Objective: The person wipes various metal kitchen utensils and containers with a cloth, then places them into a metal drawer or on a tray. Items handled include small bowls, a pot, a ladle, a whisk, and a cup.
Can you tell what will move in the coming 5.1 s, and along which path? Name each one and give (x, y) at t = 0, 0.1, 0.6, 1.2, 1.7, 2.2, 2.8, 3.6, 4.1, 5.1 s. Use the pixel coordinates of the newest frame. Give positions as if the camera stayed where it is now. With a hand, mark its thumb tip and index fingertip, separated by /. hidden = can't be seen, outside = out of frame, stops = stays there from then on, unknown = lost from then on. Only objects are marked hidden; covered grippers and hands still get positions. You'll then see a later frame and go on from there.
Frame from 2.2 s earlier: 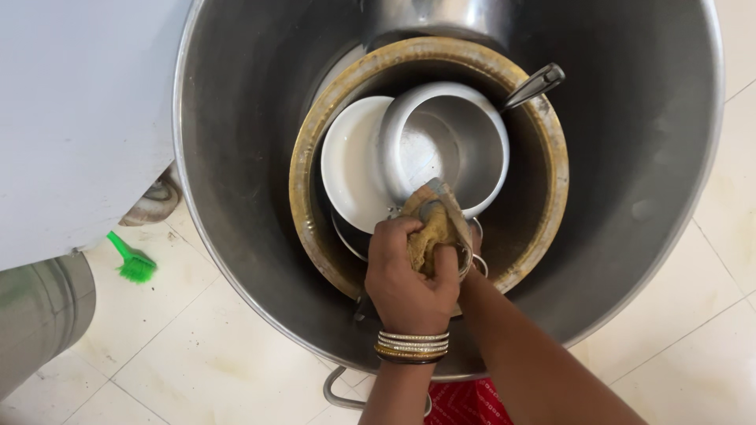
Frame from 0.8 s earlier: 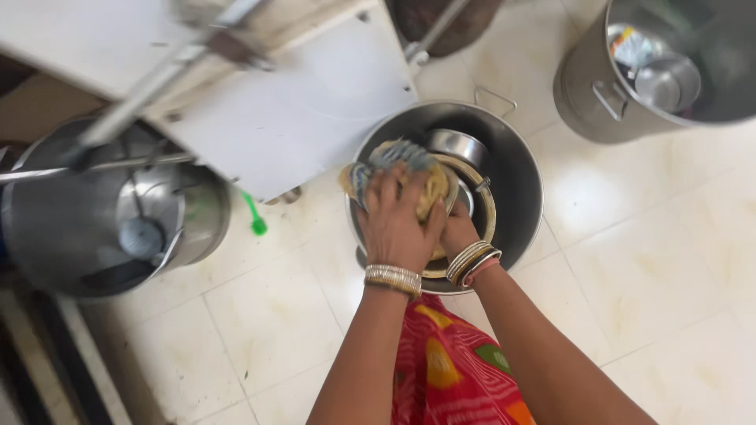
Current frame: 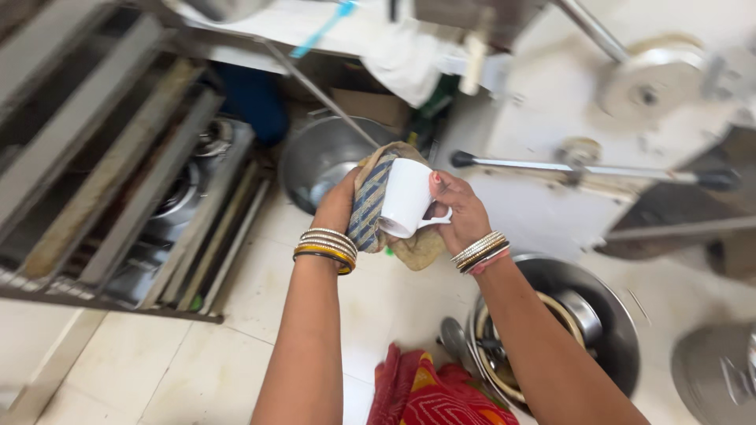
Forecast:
yellow and blue striped cloth: (380, 203) (335, 200) (168, 196) outside outside outside outside outside outside outside
white mug: (406, 197) (362, 189) (176, 164) outside outside outside outside outside outside outside
left hand: (354, 166)/(377, 177) (303, 168)/(331, 172) (116, 154)/(151, 150) outside outside outside outside outside outside outside
right hand: (435, 178)/(420, 183) (385, 168)/(373, 175) (204, 141)/(194, 149) outside outside outside outside outside outside outside

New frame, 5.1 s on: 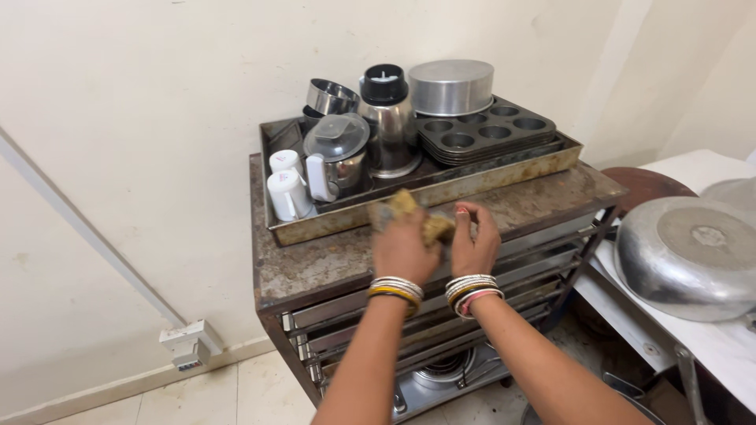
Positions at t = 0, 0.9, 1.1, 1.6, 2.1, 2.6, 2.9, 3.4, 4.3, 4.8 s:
yellow and blue striped cloth: (408, 215) (519, 190) (568, 181) (632, 197) (565, 288) (569, 337) (622, 324) (666, 286) (689, 245) (656, 229)
aluminium pressure cooker pot with black handle: (690, 256) (690, 256) (690, 256) (690, 256) (690, 256) (690, 256) (690, 256) (690, 256) (706, 272) (679, 292)
left hand: (435, 246)/(420, 217) (550, 212)/(538, 205) (595, 205)/(583, 196) (621, 233)/(624, 221) (582, 295)/(571, 278) (596, 340)/(565, 314) (650, 341)/(588, 293) (659, 293)/(634, 261) outside/(740, 239) (710, 247)/(692, 221)
right hand: (461, 211)/(458, 209) (561, 208)/(563, 205) (603, 204)/(603, 205) (628, 225)/(635, 231) (576, 283)/(582, 282) (586, 328)/(565, 324) (649, 324)/(638, 312) (714, 280)/(682, 277) outside (749, 350)/(749, 343)

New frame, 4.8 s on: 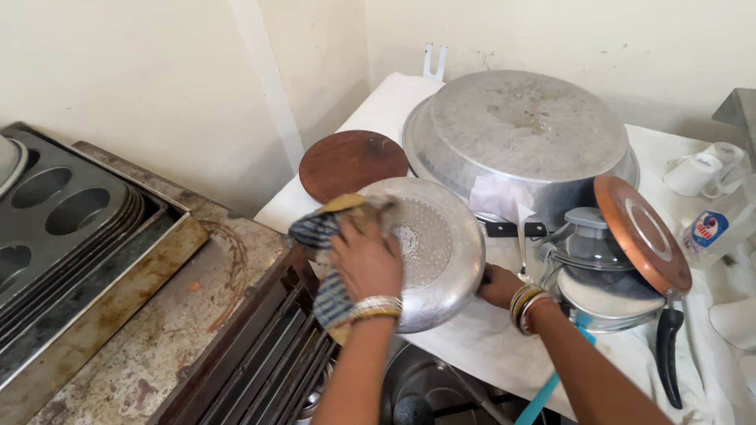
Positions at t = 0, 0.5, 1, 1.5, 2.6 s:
yellow and blue striped cloth: (337, 242) (332, 236) (312, 208) (325, 217) (338, 211)
aluminium pressure cooker pot with black handle: (410, 253) (407, 259) (420, 147) (369, 129) (348, 139)
left hand: (389, 237)/(364, 212) (374, 232)/(356, 206) (334, 225)/(310, 208) (344, 235)/(328, 222) (360, 225)/(339, 202)
right hand: (469, 287)/(469, 274) (462, 299)/(476, 291) (442, 225)/(452, 228) (391, 193)/(402, 196) (416, 242)/(412, 227)

